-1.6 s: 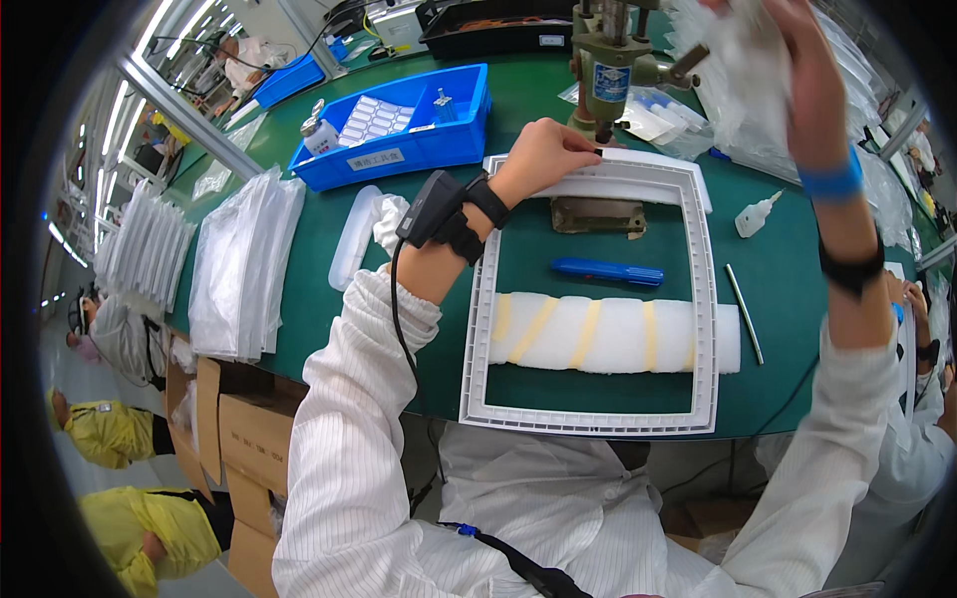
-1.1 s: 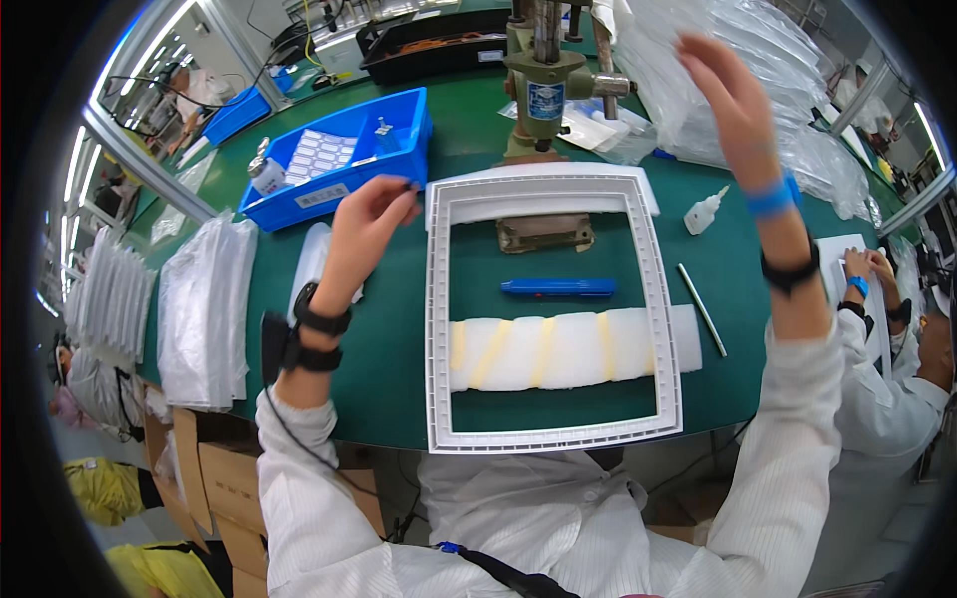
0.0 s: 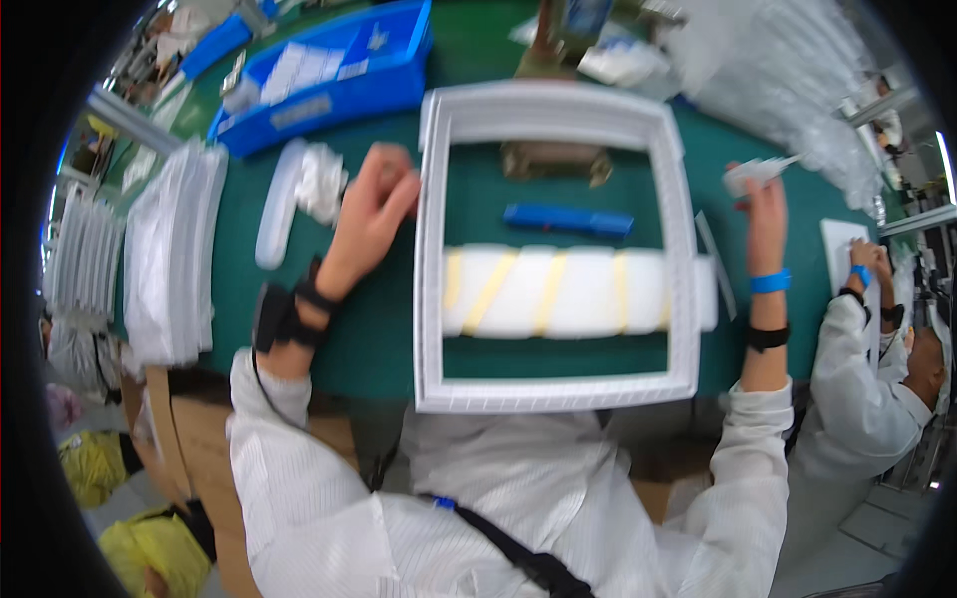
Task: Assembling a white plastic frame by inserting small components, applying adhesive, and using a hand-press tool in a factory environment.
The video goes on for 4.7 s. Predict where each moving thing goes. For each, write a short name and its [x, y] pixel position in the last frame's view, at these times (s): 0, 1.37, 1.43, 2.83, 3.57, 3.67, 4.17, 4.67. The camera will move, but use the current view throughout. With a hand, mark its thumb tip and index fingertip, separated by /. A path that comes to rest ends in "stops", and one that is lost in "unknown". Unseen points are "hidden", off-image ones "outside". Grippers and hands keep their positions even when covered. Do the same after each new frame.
white plastic frame: [558, 248] [550, 275] [549, 276] [535, 244] [510, 236] [517, 226] [533, 219] [526, 229]
small glue bottle: [755, 175] [624, 464] [622, 467] [739, 406] [791, 325] [787, 341] [677, 399] [642, 399]
left hand: [415, 182]/[410, 169] [427, 172]/[432, 128] [426, 170]/[432, 127] [415, 196]/[413, 185] [483, 107]/[489, 98] [508, 103]/[518, 93] [468, 83]/[470, 40] [382, 177]/[387, 149]
right hand: [749, 180]/[744, 169] [643, 475]/[667, 425] [641, 476]/[666, 431] [732, 420]/[724, 377] [781, 328]/[771, 298] [777, 347]/[767, 315] [678, 410]/[681, 364] [656, 407]/[655, 364]

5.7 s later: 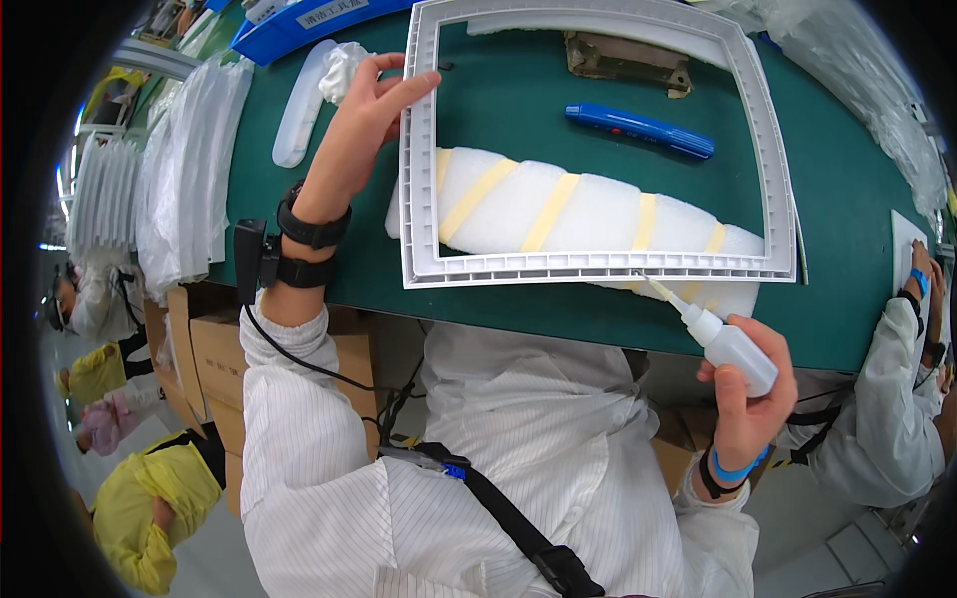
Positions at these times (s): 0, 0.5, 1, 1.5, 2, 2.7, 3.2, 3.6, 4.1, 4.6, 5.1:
white plastic frame: [598, 138] [566, 145] [562, 155] [566, 151] [583, 151] [589, 157] [590, 154] [590, 158] [592, 151] [538, 160] [560, 156]
small glue bottle: [733, 351] [813, 369] [814, 379] [739, 389] [794, 358] [711, 376] [715, 384] [718, 405] [723, 385] [785, 364] [811, 361]
left hand: [426, 72]/[410, 54] [417, 19]/[414, 14] outside outside outside [401, 21]/[404, 12] [450, 59]/[431, 13] [451, 59]/[434, 10] [438, 53]/[423, 50] [416, 41]/[403, 45] [565, 10]/[566, 2]
right hand: [715, 373]/[734, 324] [820, 400]/[808, 343] [820, 407]/[812, 357] [754, 406]/[732, 399] [799, 381]/[800, 335] [736, 409]/[723, 343] [715, 400]/[723, 353] [695, 416]/[731, 368] [709, 404]/[728, 354] [797, 389]/[780, 350] [817, 379]/[809, 353]

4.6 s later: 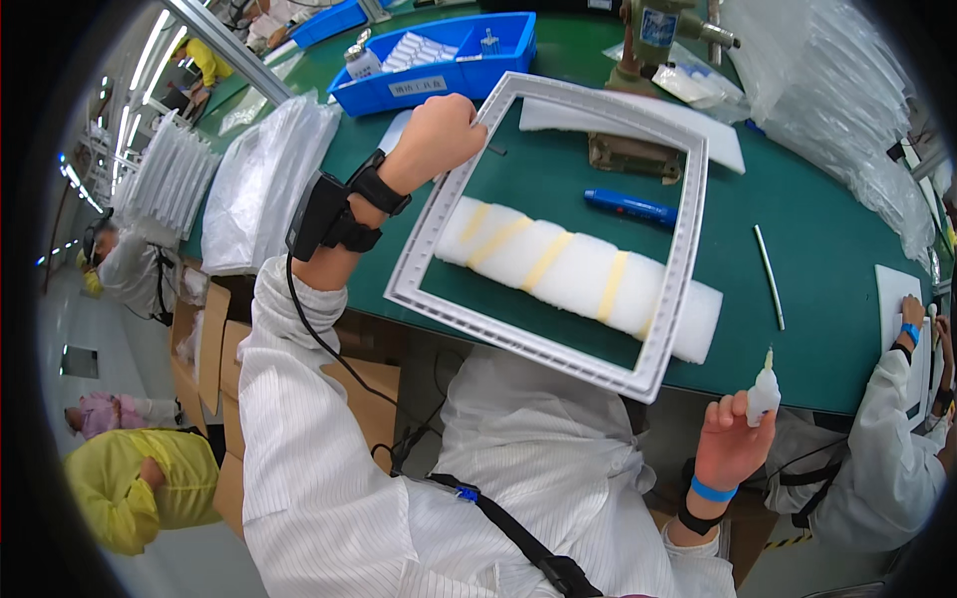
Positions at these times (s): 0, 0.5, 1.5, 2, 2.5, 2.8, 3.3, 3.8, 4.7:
white plastic frame: [558, 232] [574, 230] [600, 224] [601, 234] [600, 235] [598, 238] [597, 237] [603, 221] [594, 221]
small glue bottle: [763, 393] [792, 393] [706, 376] [712, 372] [720, 369] [718, 368] [720, 366] [786, 355] [785, 191]
left hand: [476, 128]/[466, 129] [583, 113]/[585, 106] [476, 84]/[466, 71] [463, 139]/[459, 130] [462, 143]/[468, 138] [468, 141]/[473, 136] [461, 142]/[463, 130] [464, 142]/[464, 133] [436, 151]/[450, 148]
right hand: [775, 414]/[757, 382] [798, 409]/[787, 385] [734, 393]/[714, 357] [726, 387]/[722, 354] [724, 378]/[735, 346] [718, 378]/[735, 346] [720, 381]/[732, 347] [790, 375]/[787, 336] [784, 205]/[805, 192]

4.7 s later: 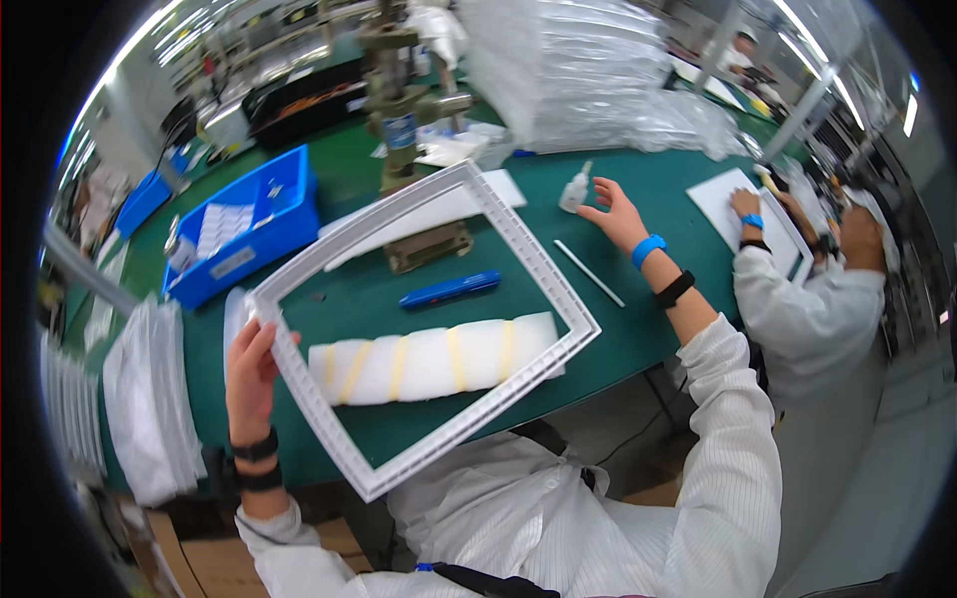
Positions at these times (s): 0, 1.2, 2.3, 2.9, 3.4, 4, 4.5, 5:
white plastic frame: [422, 321] [736, 256] [667, 221] [659, 225] stops
small glue bottle: [574, 191] [574, 191] [602, 235] [572, 212] stops
crumpled white cloth: [262, 318] [262, 318] [262, 318] [262, 318] [262, 318] [262, 318] [329, 293] [650, 133]
left hand: [270, 325]/[279, 316] [586, 266]/[598, 246] [587, 229]/[602, 210] [571, 218]/[574, 204] [568, 249]/[582, 234] [485, 266]/[483, 258] [307, 289]/[309, 273] [470, 235]/[477, 221]
right hand: [580, 206]/[596, 181] [802, 298]/[786, 295] [728, 255]/[712, 259] [712, 267]/[695, 275] [699, 274]/[691, 299] [701, 262]/[703, 288] [458, 320]/[434, 256] [658, 145]/[654, 116]

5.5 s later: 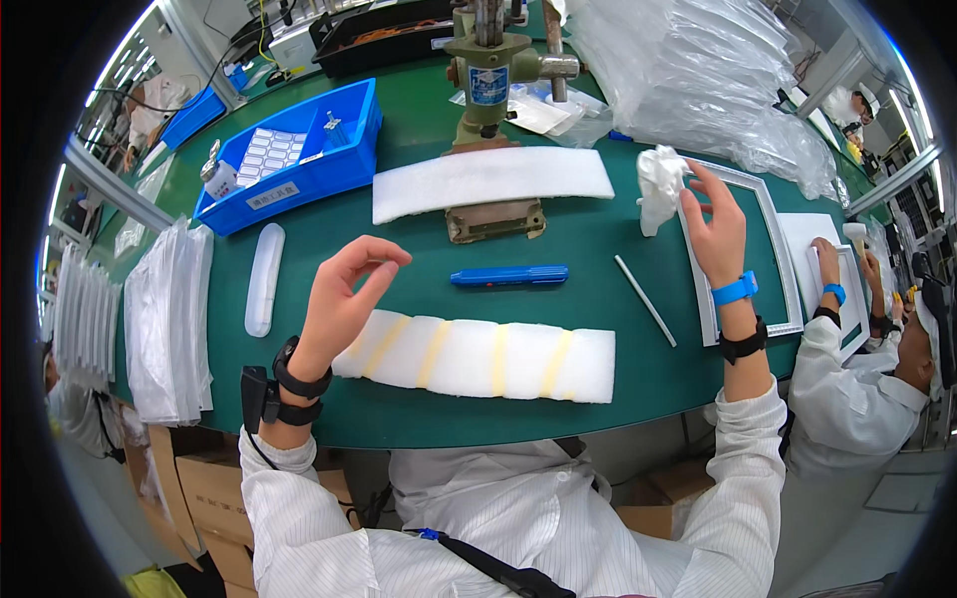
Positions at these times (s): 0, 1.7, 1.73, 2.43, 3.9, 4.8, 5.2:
crumpled white cloth: [659, 185] [678, 183] [678, 185] [675, 198] stops
white plastic frame: [166, 321] [166, 321] [166, 321] [166, 321] [138, 334] [148, 314] [167, 296]
clear plastic bag: [166, 321] [166, 321] [166, 321] [166, 321] [138, 336] [148, 316] [166, 298]
left hand: [392, 267]/[405, 259] [689, 184]/[682, 164] [690, 186]/[684, 166] [476, 399]/[496, 336] [171, 387]/[164, 388] [186, 386]/[176, 387] [194, 365]/[184, 366]
right hand: [689, 190]/[689, 166] [648, 216]/[663, 193] [648, 216]/[664, 194] [670, 233]/[694, 196] [336, 313]/[319, 293] [208, 405]/[209, 414] [213, 376]/[207, 378]

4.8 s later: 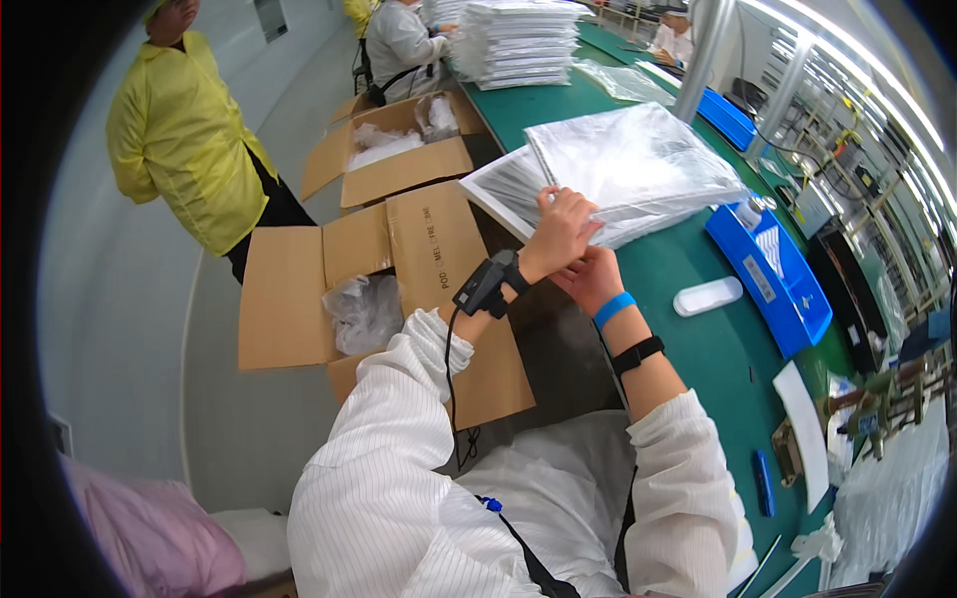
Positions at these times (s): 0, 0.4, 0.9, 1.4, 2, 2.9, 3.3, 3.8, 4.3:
white plastic frame: [634, 161] [646, 176] [652, 186] [676, 162] [757, 159] [804, 199] [792, 203] [740, 249] [746, 343]
white frame in plastic bag: [511, 188] [511, 188] [511, 188] [539, 190] [559, 178] [618, 181] [608, 181] [600, 190] [600, 190]
clear plastic bag: [634, 161] [646, 176] [652, 186] [676, 162] [757, 159] [804, 199] [792, 203] [740, 249] [746, 343]
left hand: [600, 224]/[596, 212] [620, 231]/[616, 219] [623, 249]/[621, 237] [518, 207]/[476, 206] [498, 162]/[502, 163] [577, 171]/[553, 177] [555, 168]/[509, 167] [635, 250]/[629, 220] [613, 322]/[624, 289]
right hand: [577, 246]/[558, 244] [601, 247]/[591, 237] [701, 223]/[696, 238] [718, 221]/[712, 219] [800, 245]/[790, 239] [834, 285]/[830, 282] [824, 292]/[817, 284] [792, 343]/[777, 327] [889, 407]/[871, 394]

